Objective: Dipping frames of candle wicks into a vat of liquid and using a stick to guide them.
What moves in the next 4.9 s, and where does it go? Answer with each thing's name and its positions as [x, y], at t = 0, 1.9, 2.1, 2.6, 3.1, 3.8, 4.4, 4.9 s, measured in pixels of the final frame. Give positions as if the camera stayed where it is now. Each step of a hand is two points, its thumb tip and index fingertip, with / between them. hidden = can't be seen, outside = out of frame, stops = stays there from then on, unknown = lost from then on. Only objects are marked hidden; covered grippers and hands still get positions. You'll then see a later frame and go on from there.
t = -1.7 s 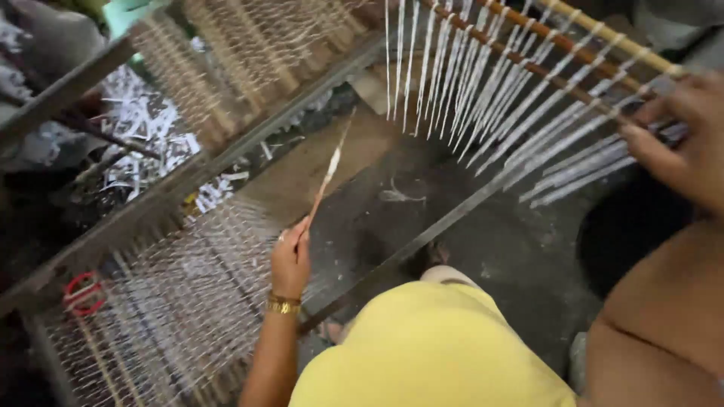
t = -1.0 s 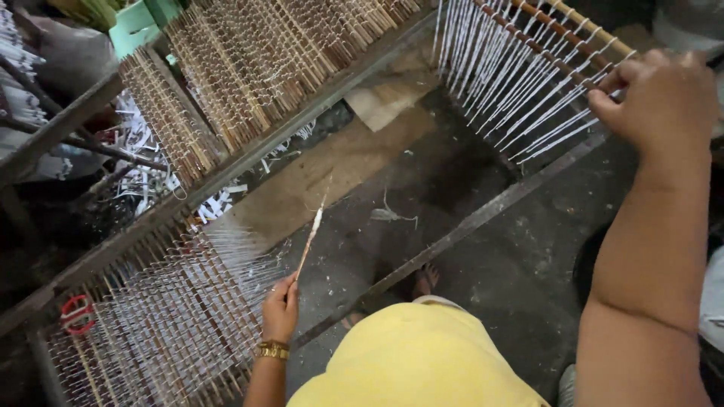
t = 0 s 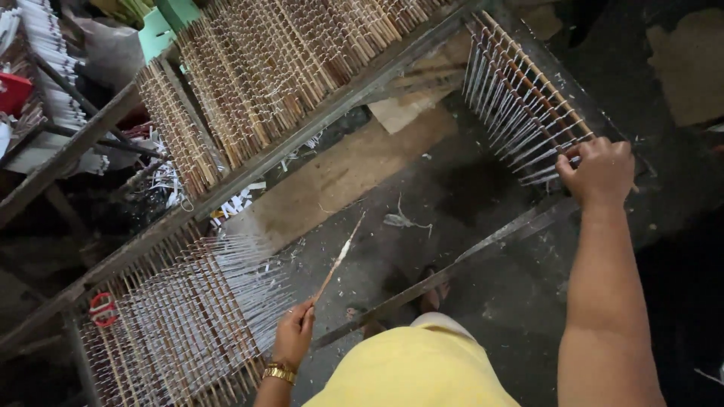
thin wooden stick with white wax coating: [333, 271] [306, 335] [222, 369] [156, 403] outside [172, 404] stops
bunch of wooden rods with hanging white wicks: [532, 96] [559, 70] stops
bunch of wooden rods with hanging white wicks: [167, 136] [167, 136] [167, 136] [167, 136] [167, 136] [167, 153] [178, 160] [176, 152]
left hand: [311, 310]/[316, 301] [296, 364]/[304, 367] outside/[222, 390] outside outside outside outside outside
right hand: [560, 156]/[572, 157] [384, 225]/[393, 228] [310, 237]/[331, 251] [211, 207]/[214, 207] [214, 177]/[220, 173] [186, 174]/[190, 172] [202, 172]/[195, 173] [184, 172]/[201, 167]

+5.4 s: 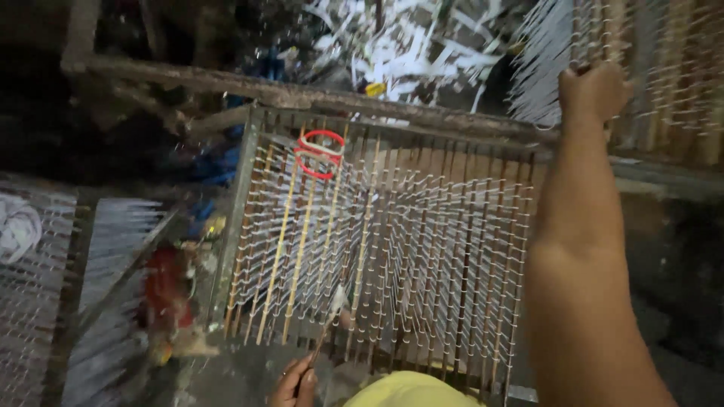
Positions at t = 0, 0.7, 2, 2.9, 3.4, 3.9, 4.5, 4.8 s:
thin wooden stick with white wax coating: [328, 323] [332, 368] outside outside outside outside outside outside
bunch of wooden rods with hanging white wicks: [594, 25] outside outside outside outside outside outside outside
left hand: [312, 371]/[312, 357] [291, 401]/[326, 369] outside outside outside outside outside outside
right hand: [567, 71]/[578, 81] outside outside outside outside outside outside outside

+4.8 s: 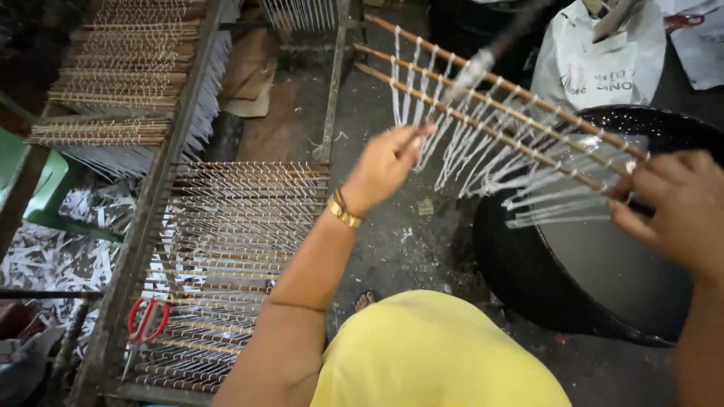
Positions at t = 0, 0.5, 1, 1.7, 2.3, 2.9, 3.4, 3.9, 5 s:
thin wooden stick with white wax coating: [450, 96] [502, 85] [647, 158] [537, 83] [612, 63] outside [694, 342] [579, 301] [410, 298]
bunch of wooden rods with hanging white wicks: [503, 111] [569, 195] [641, 216] [690, 235] outside outside outside outside [659, 192]
left hand: [420, 148]/[435, 128] [457, 97]/[462, 89] [563, 149]/[578, 136] [579, 106]/[587, 101] [643, 105]/[644, 80] outside [674, 313]/[686, 305] [535, 312]/[578, 300] [423, 317]/[413, 310]
right hand: [612, 205]/[624, 195] [671, 295]/[685, 286] outside/[688, 303] outside outside outside unknown

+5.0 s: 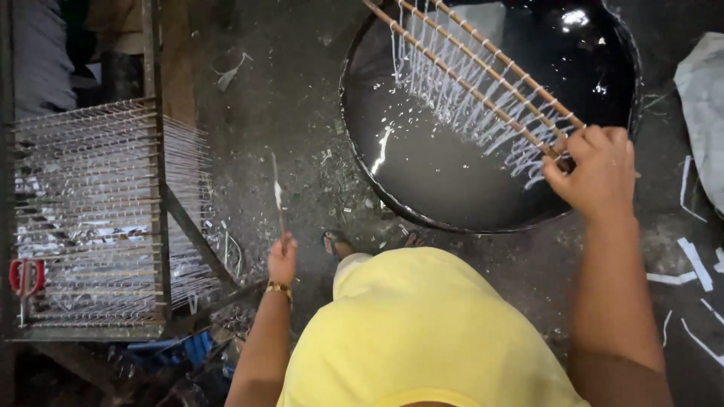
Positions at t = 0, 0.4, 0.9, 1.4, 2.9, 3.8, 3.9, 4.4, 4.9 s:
thin wooden stick with white wax coating: [282, 224] [325, 185] [359, 148] [359, 132] [313, 178] [451, 97] [439, 112] [381, 163] [418, 136]
bunch of wooden rods with hanging white wicks: [481, 70] [465, 80] [464, 83] [465, 83] [473, 84] outside outside outside outside
left hand: [294, 240]/[290, 234] [317, 209]/[331, 204] [344, 172]/[347, 156] [345, 157]/[347, 143] [302, 206]/[307, 197] [411, 116]/[426, 101] [402, 128]/[417, 120] [355, 169]/[367, 173] [391, 151]/[406, 137]
right hand: [552, 161]/[564, 150] [533, 169]/[548, 159] [528, 170]/[538, 160] [529, 171]/[538, 161] [520, 167]/[529, 160] [711, 53]/outside [710, 48]/outside [702, 32]/outside [680, 23]/[713, 3]

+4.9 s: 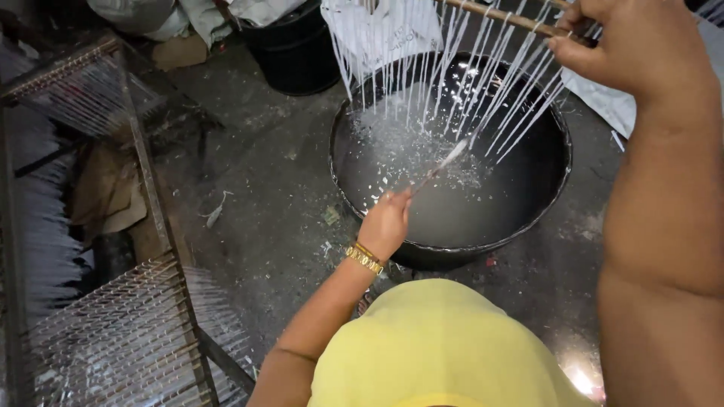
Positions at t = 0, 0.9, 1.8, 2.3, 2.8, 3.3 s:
thin wooden stick with white wax coating: [421, 184] [404, 139] [383, 151] [393, 178] [371, 176] [409, 139]
bunch of wooden rods with hanging white wicks: [475, 9] [484, 12] [493, 12] [492, 17] [495, 9] [502, 5]
left hand: [406, 204]/[411, 189] [383, 159]/[386, 147] [363, 171]/[370, 158] [379, 190]/[383, 185] [353, 200]/[361, 180] [390, 166]/[398, 148]
right hand: [561, 45]/[573, 30] [572, 48]/[585, 34] [585, 42]/[601, 28] [588, 40]/[605, 26] [597, 40]/[613, 24] [599, 49]/[621, 35]

